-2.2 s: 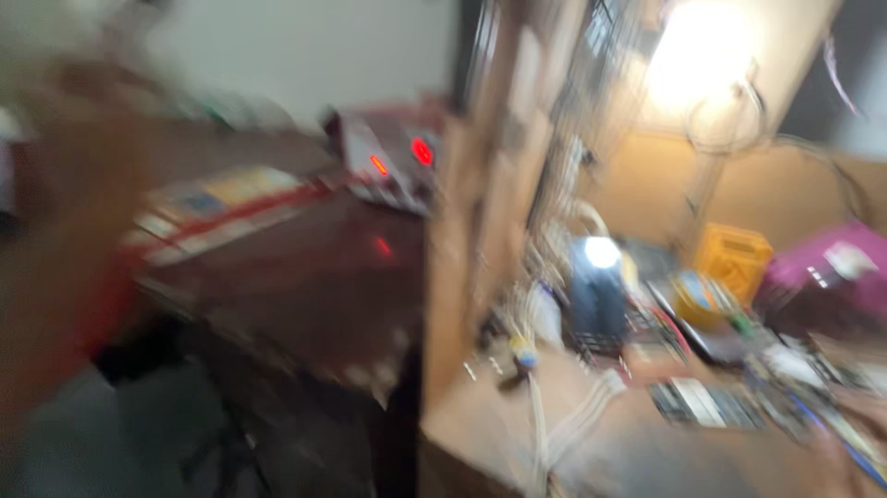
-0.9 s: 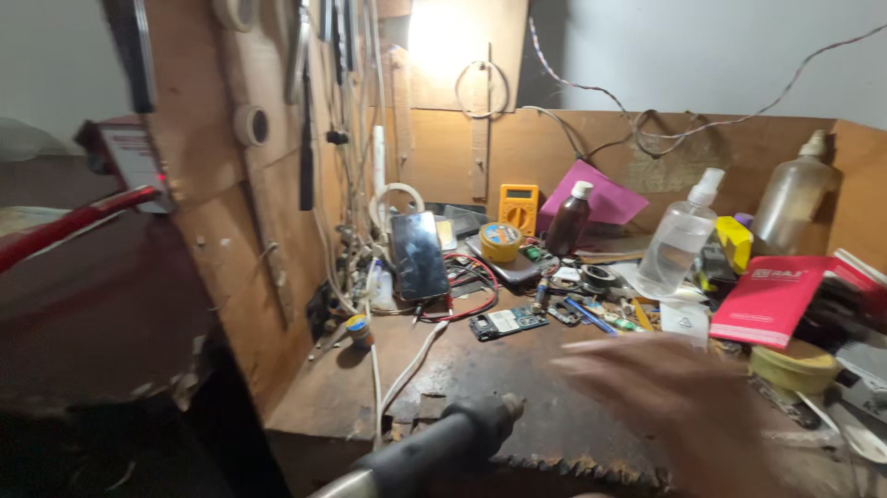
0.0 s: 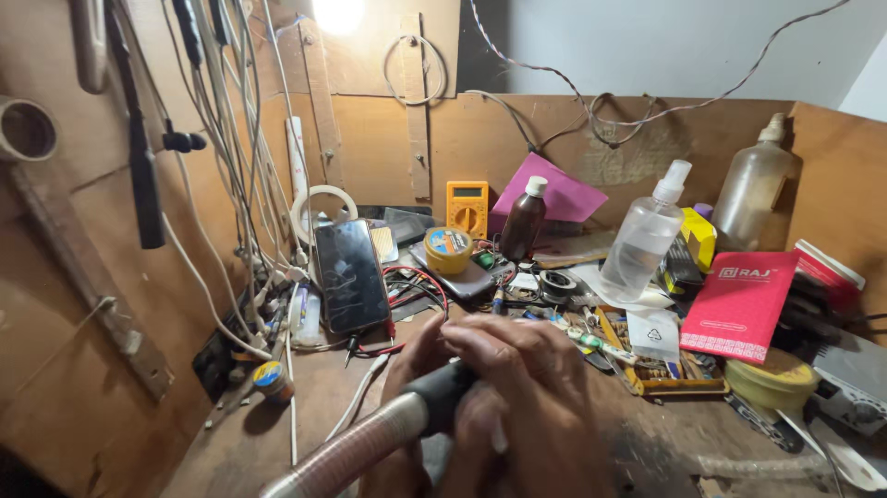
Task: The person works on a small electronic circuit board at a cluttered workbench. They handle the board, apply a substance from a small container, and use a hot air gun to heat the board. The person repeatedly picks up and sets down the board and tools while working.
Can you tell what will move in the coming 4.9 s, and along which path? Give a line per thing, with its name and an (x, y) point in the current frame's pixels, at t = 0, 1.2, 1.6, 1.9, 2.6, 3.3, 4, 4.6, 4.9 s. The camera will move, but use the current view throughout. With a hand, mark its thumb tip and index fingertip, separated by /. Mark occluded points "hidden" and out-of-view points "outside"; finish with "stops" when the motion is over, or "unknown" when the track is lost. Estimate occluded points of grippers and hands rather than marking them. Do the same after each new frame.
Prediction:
hot air gun with red hose: (441, 394) (344, 320) (348, 310) (357, 310) (428, 270) (393, 273) (384, 273) (401, 271) (456, 260)
small circuit board: (457, 351) (457, 351) (462, 338) (462, 341) (474, 349) (485, 332) stops
left hand: (483, 406)/(443, 331) (365, 292)/(368, 296) (366, 277)/(374, 291) (373, 275)/(382, 291) (450, 220)/(447, 254) (418, 222)/(409, 244) (410, 220)/(404, 243) (429, 218)/(423, 247) (475, 203)/(470, 239)
right hand: (465, 394)/(461, 327) (499, 349)/(481, 302) (488, 351)/(484, 308) (490, 357)/(484, 302) (504, 320)/(511, 296) (490, 356)/(501, 303) (481, 353)/(496, 313) (503, 306)/(517, 289) (521, 309)/(535, 294)

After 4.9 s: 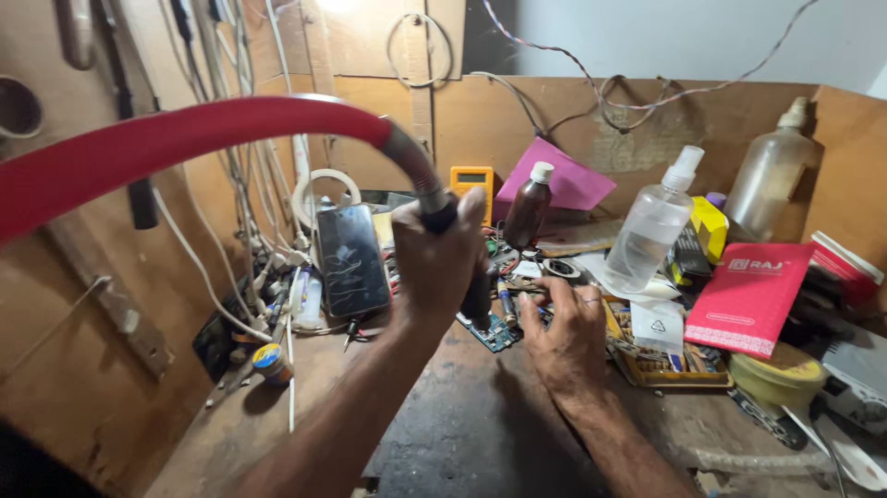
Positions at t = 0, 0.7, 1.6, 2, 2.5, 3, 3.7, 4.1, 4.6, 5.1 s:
hot air gun with red hose: (452, 246) (449, 247) (445, 249) (443, 229) (452, 247) (444, 243) (448, 238) (453, 250) (449, 245) (447, 230)
left hand: (472, 188)/(466, 225) (465, 190)/(464, 224) (466, 184)/(469, 213) (461, 180)/(464, 211) (468, 185)/(466, 222) (463, 190)/(468, 210) (475, 188)/(480, 213) (480, 196)/(479, 222) (477, 191)/(479, 216) (472, 182)/(472, 214)
right hand: (521, 298)/(535, 283) (525, 296)/(538, 284) (528, 294)/(540, 289) (527, 294)/(540, 287) (528, 295)/(540, 288) (532, 295)/(545, 290) stops

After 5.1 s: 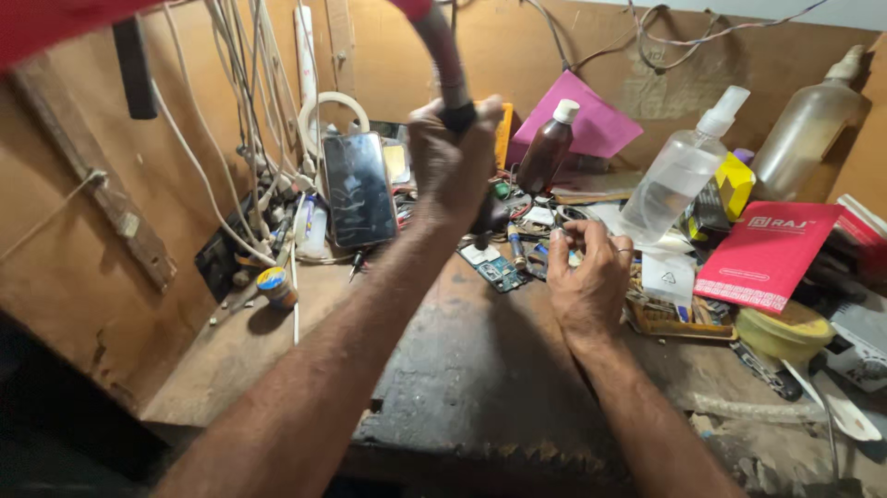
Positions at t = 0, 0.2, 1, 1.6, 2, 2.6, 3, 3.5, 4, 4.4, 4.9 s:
hot air gun with red hose: (470, 159) (485, 174) (474, 180) (472, 174) (459, 171) (474, 188) (470, 173) (467, 173) (465, 173) (471, 172) (464, 177)
left hand: (502, 106)/(498, 143) (512, 117)/(506, 149) (501, 121)/(500, 150) (495, 116)/(494, 142) (497, 118)/(489, 154) stops

